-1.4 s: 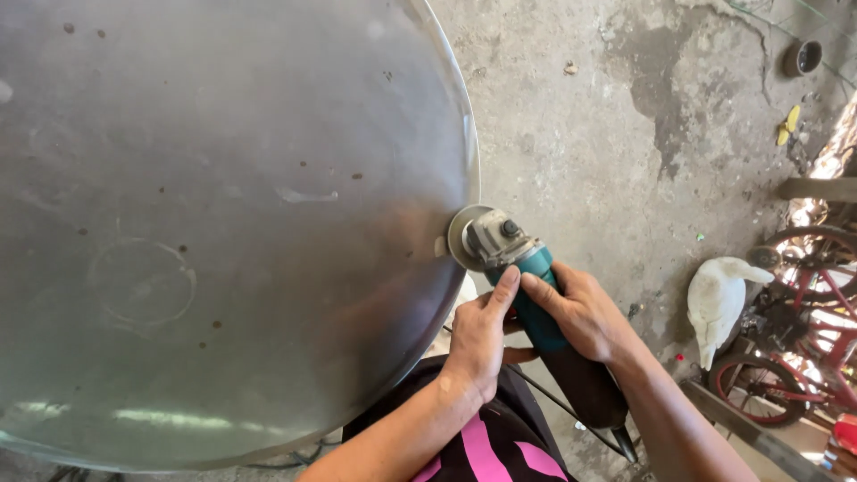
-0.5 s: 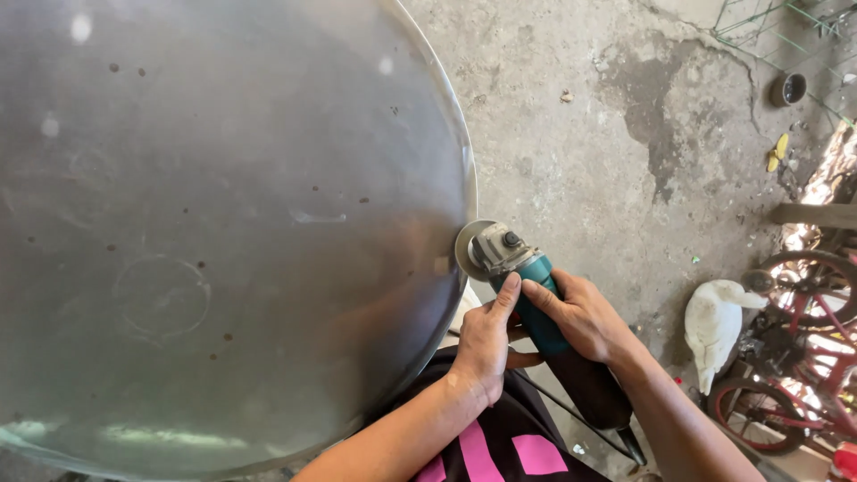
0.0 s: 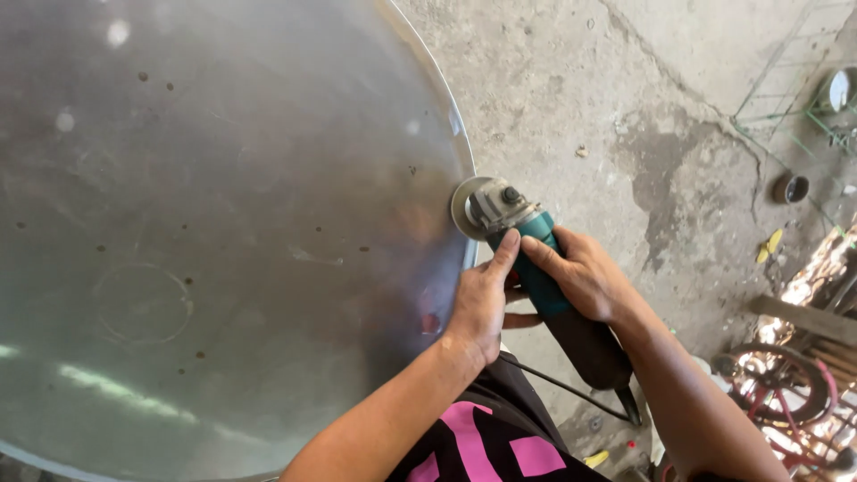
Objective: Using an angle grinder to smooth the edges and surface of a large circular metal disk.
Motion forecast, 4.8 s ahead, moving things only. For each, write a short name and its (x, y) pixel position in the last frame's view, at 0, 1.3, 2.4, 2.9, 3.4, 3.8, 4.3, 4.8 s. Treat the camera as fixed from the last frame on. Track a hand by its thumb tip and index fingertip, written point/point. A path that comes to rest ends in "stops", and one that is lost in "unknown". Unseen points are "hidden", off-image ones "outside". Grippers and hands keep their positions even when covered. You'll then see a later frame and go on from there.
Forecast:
teal and black angle grinder: (545, 281) (557, 381) (563, 258) (572, 288) (538, 158) (562, 262) (578, 341) (572, 191)
left hand: (506, 238)/(530, 263) (515, 349)/(542, 355) (517, 228)/(550, 240) (524, 253)/(557, 269) (483, 126)/(526, 150) (512, 231)/(549, 243) (532, 302)/(566, 314) (523, 157)/(556, 178)
right hand: (528, 242)/(529, 255) (534, 347)/(536, 347) (538, 227)/(542, 236) (548, 254)/(556, 265) (506, 128)/(527, 145) (534, 229)/(540, 238) (553, 302)/(559, 312) (544, 160)/(553, 176)

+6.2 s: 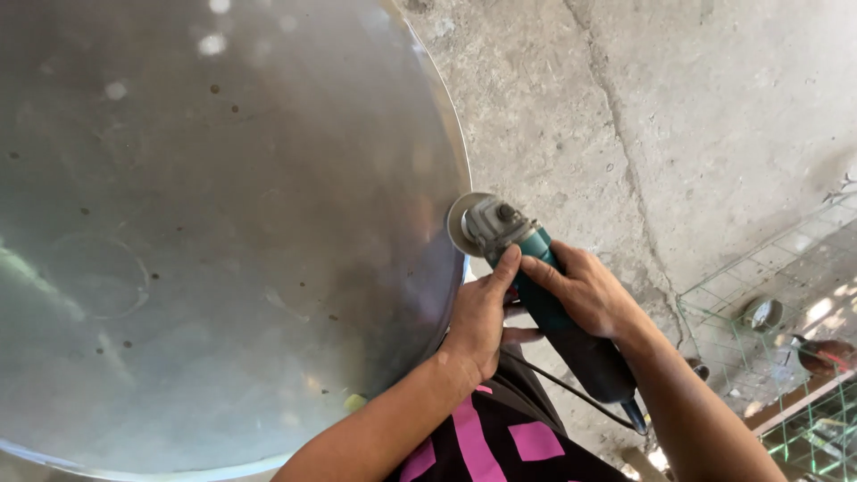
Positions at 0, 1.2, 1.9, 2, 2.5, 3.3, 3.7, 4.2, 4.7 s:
teal and black angle grinder: (544, 295) (536, 366) (537, 225) (530, 203) (534, 288) (534, 329) (526, 216) (502, 152) (527, 370)
left hand: (510, 253)/(537, 273) (503, 325)/(530, 346) (493, 179)/(525, 209) (485, 154)/(519, 185) (494, 245)/(524, 264) (495, 287)/(524, 305) (481, 167)/(515, 197) (449, 95)/(492, 137) (493, 320)/(518, 336)
right hand: (525, 260)/(537, 274) (521, 331)/(532, 339) (512, 187)/(530, 205) (505, 164)/(525, 183) (512, 251)/(526, 260) (513, 293)/(529, 303) (501, 177)/(521, 196) (470, 110)/(496, 133) (509, 326)/(519, 328)

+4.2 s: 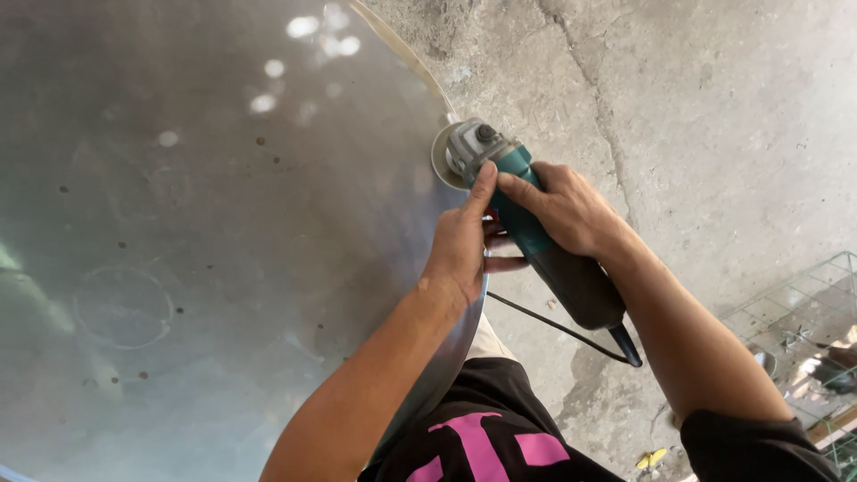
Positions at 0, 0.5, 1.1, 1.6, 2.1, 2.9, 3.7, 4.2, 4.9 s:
teal and black angle grinder: (528, 221) (538, 428) (531, 448) (539, 337) (505, 193) (517, 213) (508, 394) outside outside
black power cord: (552, 324) (552, 324) (552, 324) (552, 324) (552, 324) (552, 324) (552, 324) (552, 324) outside
left hand: (486, 170)/(518, 204) (509, 377)/(529, 391) (509, 400)/(524, 413) (504, 282)/(530, 306) (464, 133)/(495, 178) (481, 150)/(504, 196) (490, 354)/(499, 366) outside outside
right hand: (502, 182)/(521, 199) (523, 383)/(529, 383) (523, 400)/(530, 404) (520, 291)/(530, 301) (481, 145)/(500, 168) (499, 160)/(511, 187) (503, 351)/(506, 357) outside unknown

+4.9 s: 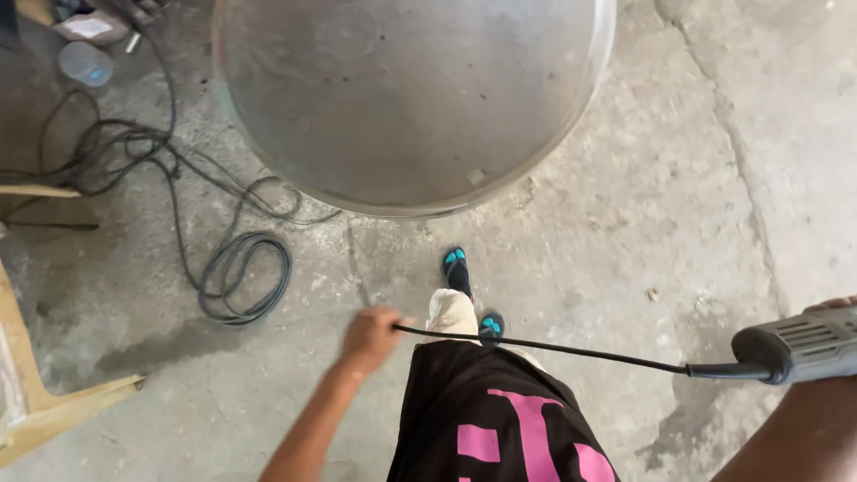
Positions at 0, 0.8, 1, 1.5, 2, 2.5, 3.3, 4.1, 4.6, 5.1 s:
teal and black angle grinder: (683, 132) (777, 53) outside outside hidden hidden outside outside outside outside
black power cord: (536, 344) (359, 165) (392, 84) outside outside outside stops
left hand: (406, 326)/(395, 328) (132, 90)/(130, 86) outside outside outside outside outside outside outside outside

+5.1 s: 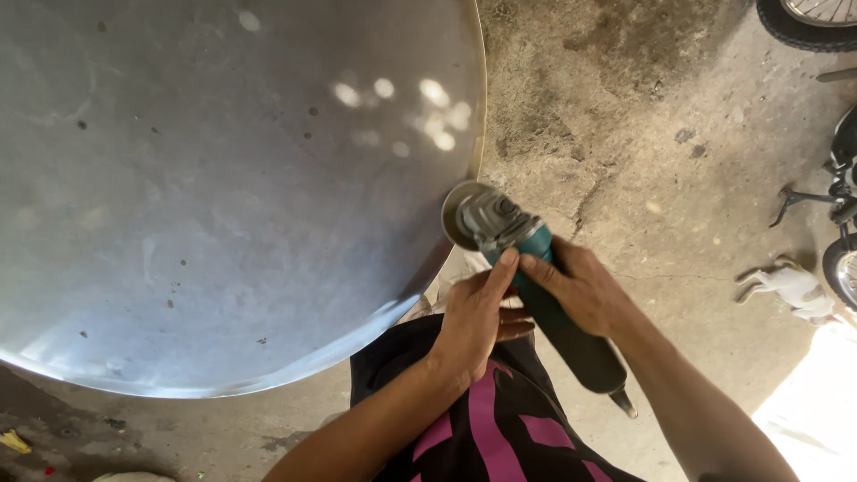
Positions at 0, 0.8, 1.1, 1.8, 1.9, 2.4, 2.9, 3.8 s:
teal and black angle grinder: (536, 281) (547, 292) (566, 222) (556, 247) (540, 285) (499, 395) (543, 318) (587, 277)
left hand: (505, 255)/(520, 277) (511, 261)/(525, 287) (529, 184)/(546, 223) (516, 214)/(536, 242) (504, 254)/(520, 274) (465, 365)/(481, 382) (502, 284)/(523, 306) (537, 256)/(562, 275)
right hand: (526, 257)/(526, 256) (531, 266)/(530, 267) (549, 189)/(545, 200) (538, 216)/(538, 223) (523, 256)/(525, 258) (483, 370)/(489, 362) (522, 287)/(526, 288) (556, 258)/(559, 251)

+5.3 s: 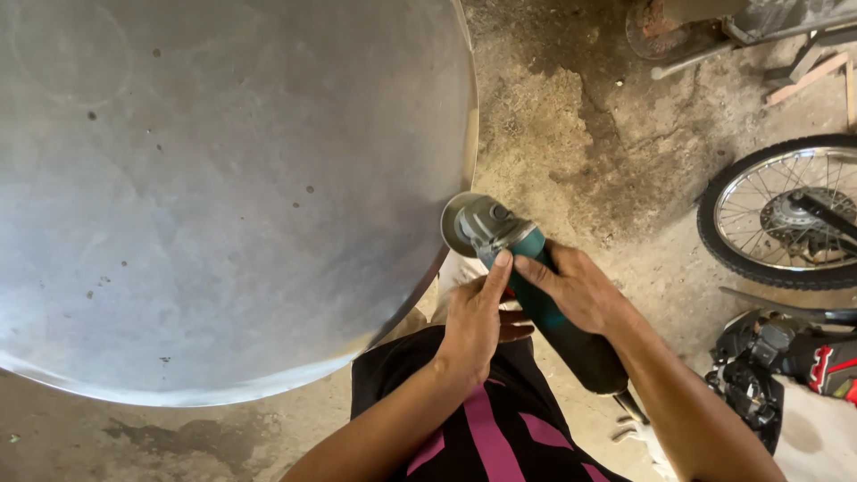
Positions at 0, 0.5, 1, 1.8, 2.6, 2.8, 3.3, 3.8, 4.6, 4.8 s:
teal and black angle grinder: (536, 289) (517, 343) (557, 217) (558, 277) (567, 276) (580, 210) (582, 23) (602, 109) (621, 127) (611, 44)
left hand: (499, 256)/(514, 284) (479, 311)/(499, 338) (517, 181)/(538, 220) (512, 256)/(538, 270) (518, 253)/(545, 268) (528, 184)/(556, 203) outside/(560, 33) (545, 97)/(578, 121) (554, 118)/(589, 141) (540, 35)/(575, 64)
right hand: (517, 256)/(518, 264) (496, 314)/(502, 317) (537, 185)/(536, 201) (530, 249)/(534, 253) (538, 251)/(535, 245) (548, 182)/(556, 183) outside/(552, 22) (567, 86)/(569, 108) (579, 107)/(569, 116) (564, 22)/(561, 43)

